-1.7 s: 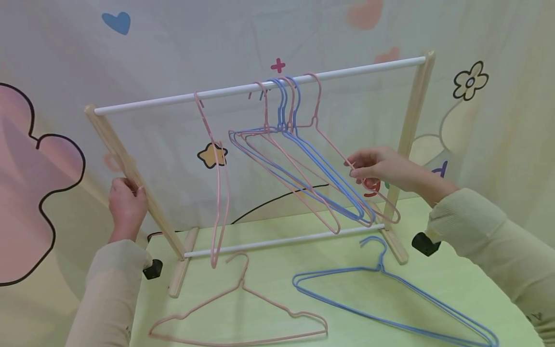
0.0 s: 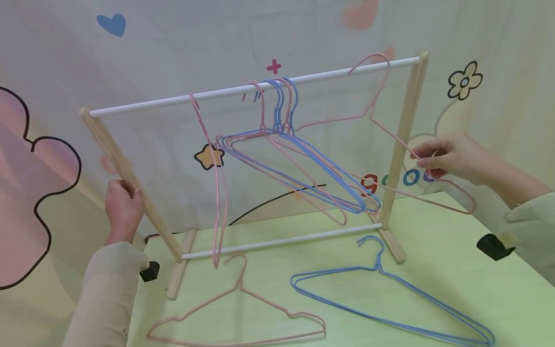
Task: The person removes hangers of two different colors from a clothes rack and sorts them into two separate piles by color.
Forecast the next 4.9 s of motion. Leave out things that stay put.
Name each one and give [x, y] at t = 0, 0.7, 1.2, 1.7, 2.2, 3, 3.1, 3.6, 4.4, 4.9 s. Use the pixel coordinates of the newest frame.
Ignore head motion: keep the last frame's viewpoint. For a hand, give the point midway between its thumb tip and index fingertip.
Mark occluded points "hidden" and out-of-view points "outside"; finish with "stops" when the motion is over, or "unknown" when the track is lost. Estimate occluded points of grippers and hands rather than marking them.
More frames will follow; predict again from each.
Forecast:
pink wire hanger: [369, 147] [381, 168] [374, 190] [356, 218] [334, 239] [306, 265] [302, 267] [278, 282] [248, 300] [234, 312]
right hand: [408, 163] [422, 181] [414, 200] [394, 220] [377, 239] [349, 261] [346, 263] [325, 273] [296, 287] [283, 295]

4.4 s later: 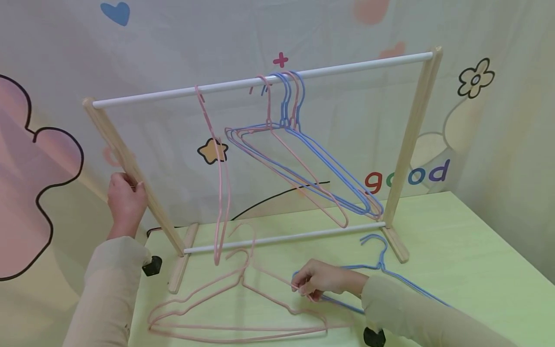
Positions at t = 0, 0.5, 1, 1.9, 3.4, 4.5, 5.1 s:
pink wire hanger: [251, 297] [237, 309] [238, 309] [242, 312] stops
right hand: [298, 285] [286, 292] [283, 295] [291, 287] [299, 218] [333, 155] [333, 164]

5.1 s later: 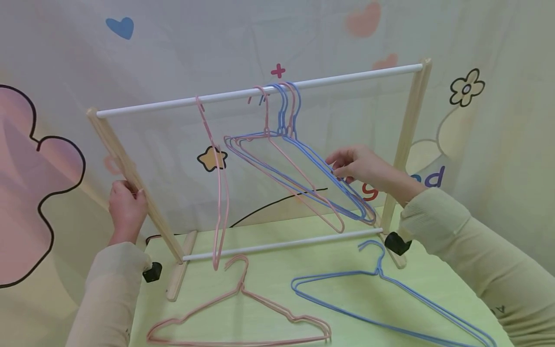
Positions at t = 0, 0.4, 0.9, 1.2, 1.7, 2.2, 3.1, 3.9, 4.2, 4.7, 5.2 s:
blue wire hanger: [300, 168] [304, 166] [323, 145] [337, 147] [354, 170] [364, 183] [376, 230] [376, 269] [379, 276] [382, 287] [384, 294]
right hand: [329, 170] [331, 170] [351, 165] [367, 168] [384, 186] [394, 200] [409, 239] [412, 271] [415, 279] [420, 287] [411, 284]

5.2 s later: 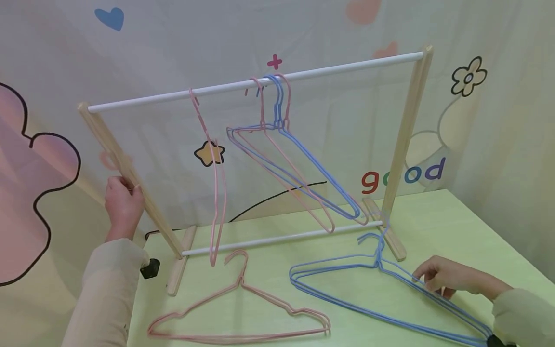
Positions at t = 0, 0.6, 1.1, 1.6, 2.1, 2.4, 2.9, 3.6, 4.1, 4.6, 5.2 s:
pink wire hanger: [295, 160] [295, 160] [295, 160] [295, 160] [295, 160] [295, 160] [295, 160] [295, 160] [296, 161] [306, 141] [336, 136]
right hand: [410, 278] [413, 283] [411, 280] [396, 250] [381, 211] [370, 193] [346, 177] [327, 175] [323, 176] [339, 165] [372, 160]

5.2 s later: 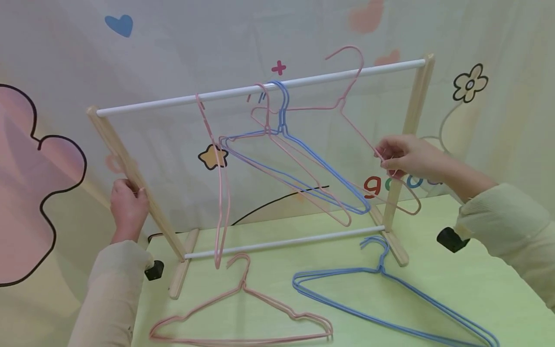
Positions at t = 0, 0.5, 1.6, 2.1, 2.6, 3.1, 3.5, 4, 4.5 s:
pink wire hanger: [339, 140] [355, 153] [360, 210] [341, 240] [328, 257] [311, 272] [292, 281] [271, 290] [249, 304]
right hand: [375, 164] [393, 174] [400, 221] [385, 241] [370, 255] [354, 265] [338, 272] [319, 280] [301, 288]

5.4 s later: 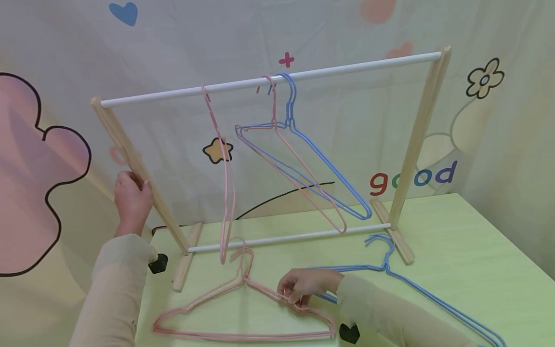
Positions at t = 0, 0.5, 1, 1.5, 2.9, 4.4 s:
blue wire hanger: [300, 156] [300, 156] [300, 156] [300, 156] [300, 156] [305, 145]
right hand: [288, 293] [289, 293] [294, 286] [310, 262] [350, 193] [341, 174]

